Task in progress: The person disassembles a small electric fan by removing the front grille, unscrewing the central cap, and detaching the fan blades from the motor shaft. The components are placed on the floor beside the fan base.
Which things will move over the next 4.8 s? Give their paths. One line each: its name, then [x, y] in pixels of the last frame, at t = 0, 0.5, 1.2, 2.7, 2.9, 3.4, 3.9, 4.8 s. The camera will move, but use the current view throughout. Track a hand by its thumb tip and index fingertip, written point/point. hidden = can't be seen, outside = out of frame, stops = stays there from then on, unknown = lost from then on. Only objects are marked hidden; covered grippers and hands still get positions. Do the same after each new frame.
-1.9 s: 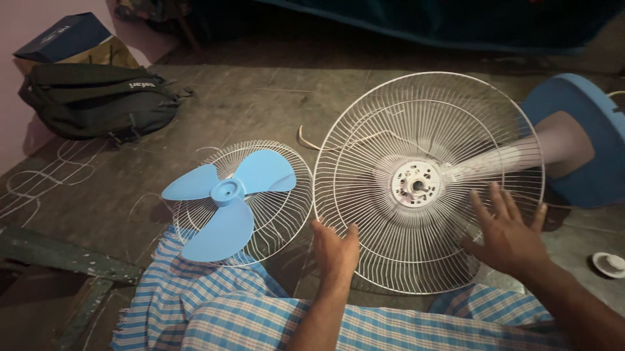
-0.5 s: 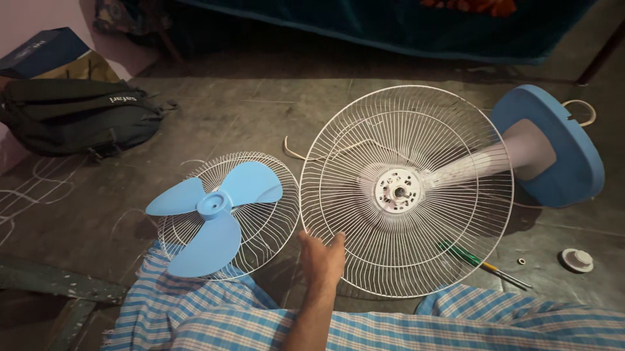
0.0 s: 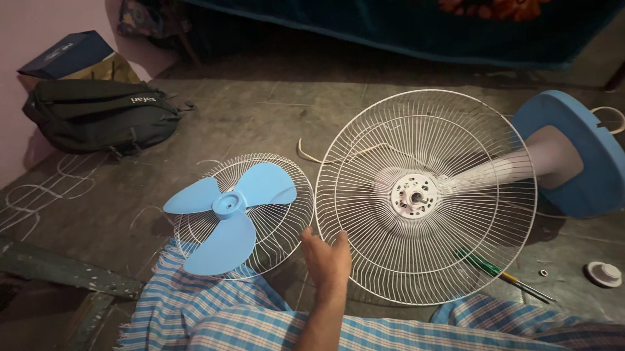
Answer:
small crumpled white wiping cloth: hidden [456, 123] [481, 134] [422, 286] [381, 280] [358, 273] [416, 245] [398, 154]
left hand: [341, 231]/[305, 226] [335, 230]/[318, 226] [328, 238]/[327, 228] [331, 234]/[329, 227] [333, 234]/[330, 229] [334, 237]/[334, 237] [341, 232]/[329, 232] [349, 216]/[326, 191]
right hand: [554, 233]/[567, 217] [451, 144]/[442, 132] [488, 162]/[473, 138] [422, 308]/[420, 307] [390, 301]/[381, 296] [380, 300]/[355, 271] [429, 252]/[414, 247] [398, 179]/[398, 158]

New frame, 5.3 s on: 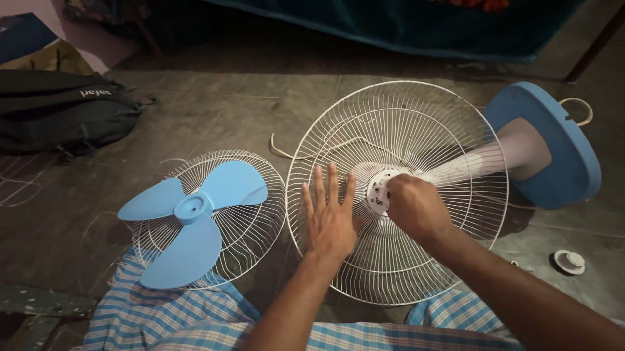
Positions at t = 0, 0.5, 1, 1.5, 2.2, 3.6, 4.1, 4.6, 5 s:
small crumpled white wiping cloth: [382, 165] [389, 176] [392, 196] [388, 199] [379, 199] [416, 198] hidden hidden hidden
left hand: [361, 218]/[351, 171] [358, 222]/[351, 172] [362, 220]/[351, 171] [362, 219]/[350, 171] [361, 218]/[351, 171] [352, 215]/[342, 166] [393, 206]/[397, 181] [387, 174]/[391, 156] [378, 192]/[382, 182]
right hand: [396, 194]/[388, 189] [386, 197]/[378, 181] [403, 202]/[394, 197] [387, 200]/[387, 197] [390, 210]/[380, 202] [405, 202]/[404, 191] [397, 209]/[394, 195] [404, 173]/[395, 159] [398, 196]/[383, 183]

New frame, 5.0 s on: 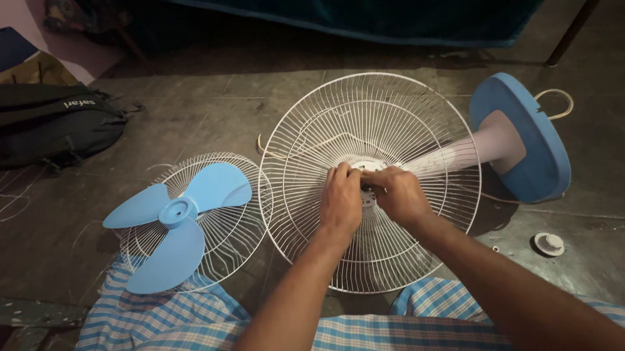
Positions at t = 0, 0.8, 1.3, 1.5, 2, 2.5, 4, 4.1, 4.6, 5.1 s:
small crumpled white wiping cloth: hidden hidden hidden hidden hidden hidden [384, 205] [395, 200] [374, 157] [368, 169]
left hand: [355, 183]/[359, 173] [341, 173]/[340, 150] [347, 186]/[349, 176] [361, 170]/[363, 160] [384, 175]/[381, 175] [375, 201]/[379, 179] [372, 213]/[374, 202] [379, 214]/[378, 199] [377, 188]/[367, 154] [356, 225]/[361, 189]
right hand: [375, 187]/[359, 174] [356, 182]/[350, 178] [361, 190]/[359, 187] [370, 172]/[369, 162] [390, 179]/[385, 169] [381, 200]/[384, 195] [389, 221]/[382, 207] [399, 210]/[393, 200] [377, 179]/[367, 165] [367, 234]/[362, 220]

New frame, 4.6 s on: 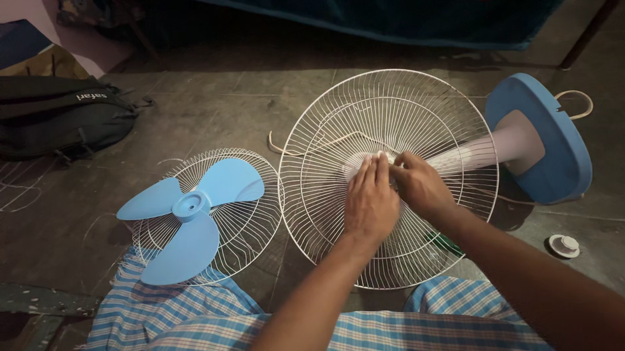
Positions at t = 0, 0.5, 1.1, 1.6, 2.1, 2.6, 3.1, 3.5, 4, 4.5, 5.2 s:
small crumpled white wiping cloth: [389, 159] [382, 171] [374, 185] [401, 204] [401, 201] [401, 199] [396, 192] [392, 186] [395, 176] [396, 166] [375, 173]
left hand: [391, 190]/[381, 156] [369, 227]/[375, 190] [362, 224]/[361, 182] [365, 222]/[369, 185] [366, 227]/[369, 189] [369, 226]/[373, 187] [372, 231]/[366, 183] [370, 225]/[364, 181] [366, 217]/[361, 178] [366, 225]/[369, 185] [370, 215]/[369, 186]
right hand: [391, 180]/[381, 167] [380, 236]/[375, 222] [380, 206]/[371, 185] [415, 222]/[403, 209] [398, 191]/[388, 175] [402, 197]/[403, 190] [384, 197]/[381, 183] [385, 184]/[383, 177] [389, 199]/[388, 199] [404, 194]/[388, 172] [379, 229]/[372, 206]

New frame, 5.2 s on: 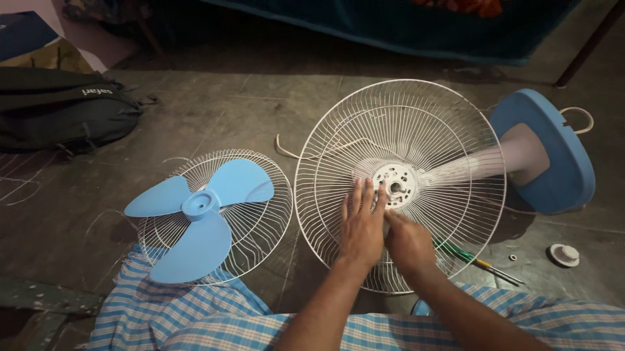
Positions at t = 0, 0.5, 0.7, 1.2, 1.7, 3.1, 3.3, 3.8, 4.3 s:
small crumpled white wiping cloth: [388, 172] [371, 176] [374, 196] hidden hidden [457, 195] [469, 196] hidden hidden
left hand: [383, 214]/[384, 185] [370, 207]/[367, 182] [377, 217]/[375, 198] [390, 219]/[391, 178] [391, 220]/[382, 176] [353, 199]/[350, 167] [327, 202]/[315, 163] [324, 202]/[288, 170] [317, 199]/[295, 172]
right hand: [392, 229]/[385, 206] [379, 216]/[370, 188] [387, 226]/[377, 205] [422, 196]/[418, 184] [402, 201]/[403, 185] [469, 210]/[453, 196] [472, 213]/[465, 200] [412, 275]/[413, 273] [413, 263]/[426, 242]

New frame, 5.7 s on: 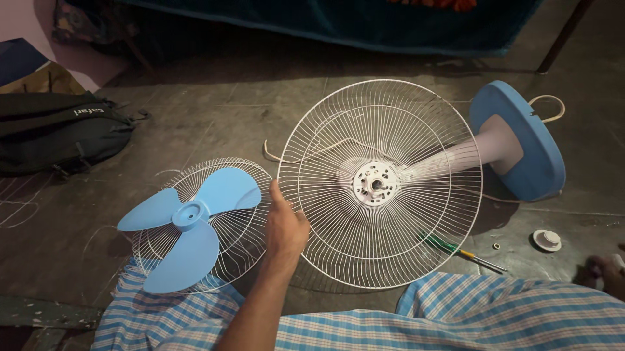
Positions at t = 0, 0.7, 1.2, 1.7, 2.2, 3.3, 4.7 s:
blue and white table fan body with rear grille: [389, 180] [391, 181] [378, 181] [368, 182] [376, 185] [370, 188] [379, 159]
left hand: [300, 213]/[270, 181] [293, 211]/[279, 205] [279, 198]/[257, 196] [405, 233]/[351, 196] [411, 283]/[347, 237] [397, 246]/[333, 217] [365, 210]/[357, 200]
right hand: [564, 266]/[582, 259] [531, 193]/[568, 186] [521, 220]/[537, 215] [507, 250]/[520, 241] [551, 151]/[580, 141] [457, 172]/[448, 173] [482, 140]/[477, 124]

